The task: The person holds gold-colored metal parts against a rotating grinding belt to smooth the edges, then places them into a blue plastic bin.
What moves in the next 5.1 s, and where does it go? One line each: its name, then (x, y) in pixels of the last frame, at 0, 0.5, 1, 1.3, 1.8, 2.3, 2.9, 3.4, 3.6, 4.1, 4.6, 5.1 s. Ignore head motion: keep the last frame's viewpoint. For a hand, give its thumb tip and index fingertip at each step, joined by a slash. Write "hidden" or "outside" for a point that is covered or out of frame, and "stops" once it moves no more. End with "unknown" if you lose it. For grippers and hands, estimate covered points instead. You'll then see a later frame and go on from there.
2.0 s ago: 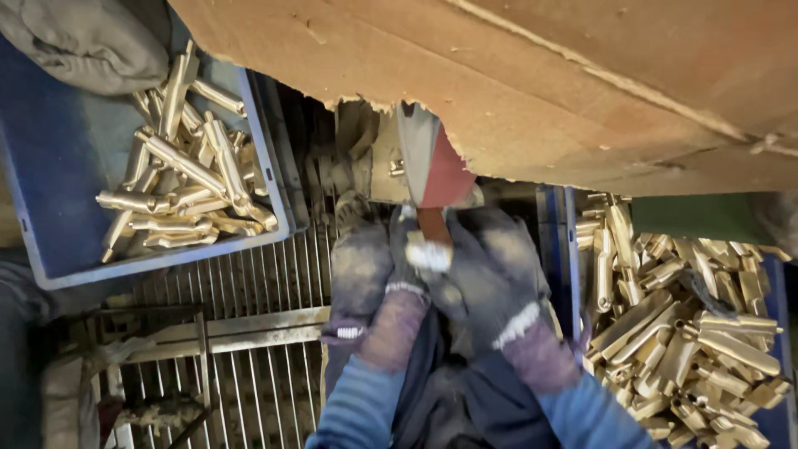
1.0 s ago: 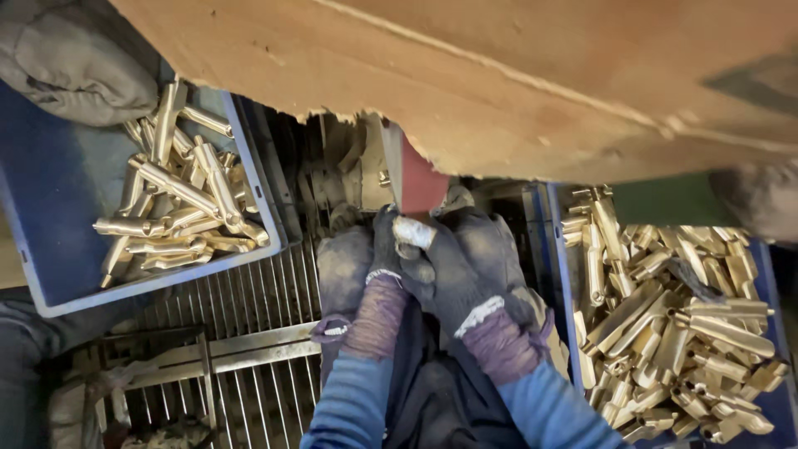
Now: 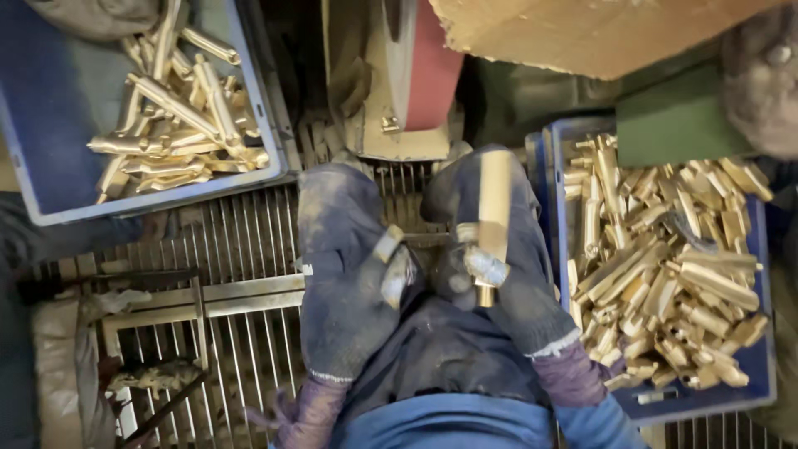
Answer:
brass lever handle: (494, 224) (456, 218) (453, 139) (444, 128) (437, 136) (439, 136) (431, 122) (432, 116) (434, 123) (435, 117) (435, 115) (430, 111)
left hand: (403, 265)/(393, 217) (417, 195)/(430, 162) (424, 137)/(432, 137) (424, 124)/(432, 116) (400, 137)/(418, 132) (425, 129)/(439, 125) (429, 124)/(441, 119) (431, 129)/(442, 123) (432, 132)/(442, 125) (437, 134)/(446, 125) (436, 130)/(446, 120) (431, 123)/(438, 112)
right hand: (472, 257)/(465, 237) (472, 316)/(436, 231) (467, 154)/(436, 127) (448, 149)/(437, 140) (442, 120)/(429, 116) (443, 131)/(427, 146) (432, 111)/(411, 117) (430, 146)/(422, 107) (422, 116)/(417, 108) (434, 86)/(428, 102) (431, 117)/(419, 117) (434, 85)/(423, 102)

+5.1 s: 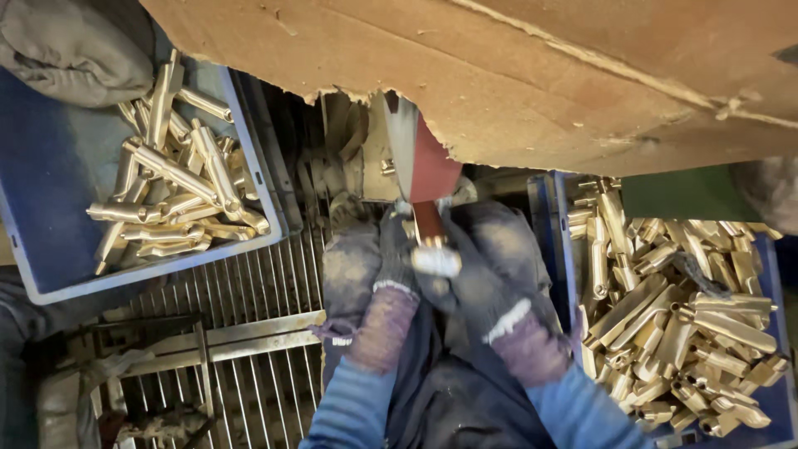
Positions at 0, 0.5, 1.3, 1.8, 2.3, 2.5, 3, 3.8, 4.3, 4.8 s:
brass lever handle: (426, 217) (435, 224) (440, 378) (459, 372) (500, 261) (496, 227) (492, 272) (471, 242) (448, 225) (427, 213)
left hand: (427, 210)/(433, 195) (421, 207)/(425, 193) (404, 366)/(396, 317) (416, 388)/(392, 318) (444, 276)/(441, 248) (446, 235)/(446, 220) (435, 267)/(426, 237) (427, 208)/(434, 198) (413, 200)/(421, 191) (398, 197)/(408, 197)
right hand: (432, 226)/(421, 238) (426, 240)/(414, 256) outside/(464, 391) (506, 417)/(526, 360) (547, 278)/(555, 247) (554, 240)/(552, 220) (549, 271)/(538, 260) (452, 288)/(470, 260) (419, 239)/(444, 235) (404, 223)/(418, 211)

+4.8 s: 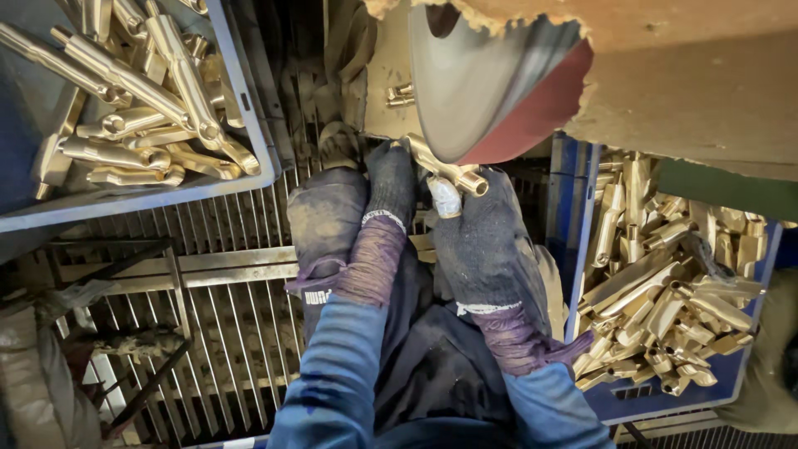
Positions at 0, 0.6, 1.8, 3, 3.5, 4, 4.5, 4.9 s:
brass lever handle: (445, 166) (447, 164) (481, 332) (447, 169) (444, 174) (465, 259) (463, 377) (500, 370)
left hand: (402, 141)/(412, 142) (404, 143)/(414, 147) (425, 265)/(417, 223) (420, 123)/(426, 113) (419, 130)/(422, 117) (424, 196)/(421, 166) (416, 323)/(416, 280) (443, 323)/(445, 268)
right hand: (436, 182)/(451, 167) (437, 178)/(455, 169) (546, 425)/(495, 360) (432, 182)/(448, 151) (427, 184)/(435, 158) (490, 276)/(461, 258) (518, 415)/(470, 350) (573, 390)/(502, 367)

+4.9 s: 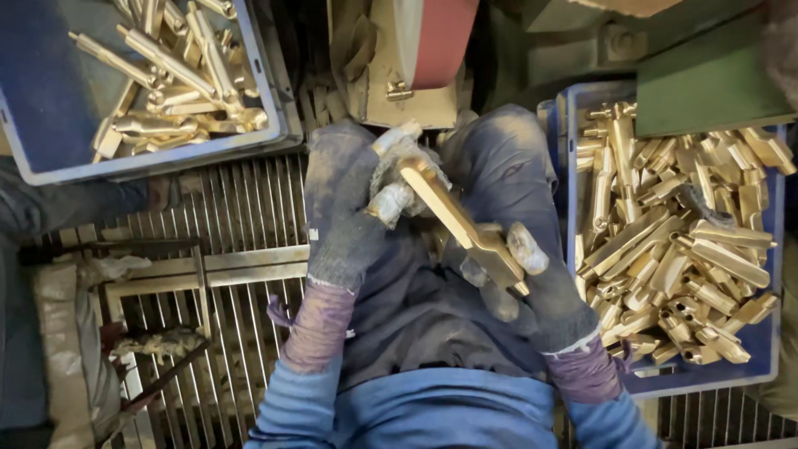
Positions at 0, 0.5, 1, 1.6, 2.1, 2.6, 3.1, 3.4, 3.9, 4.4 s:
brass lever handle: (461, 227) (479, 154) (455, 114) (428, 105) (434, 103) (453, 109) (455, 223) (464, 209) (446, 129) (441, 130)
left hand: (407, 184)/(407, 135) (414, 125)/(424, 119) (409, 107)/(413, 101) (391, 112)/(400, 110) (386, 116)/(395, 114) (406, 104)/(414, 99) (413, 160)/(424, 138) (425, 148)/(443, 127) (413, 109)/(417, 100) (416, 116)/(421, 121)
right hand: (524, 230)/(468, 237) (481, 184)/(504, 170) (436, 108)/(472, 100) (400, 81)/(420, 82) (397, 82)/(414, 79) (436, 112)/(471, 101) (520, 250)/(484, 228) (486, 190)/(440, 192) (434, 122)/(432, 113) (415, 109)/(419, 83)

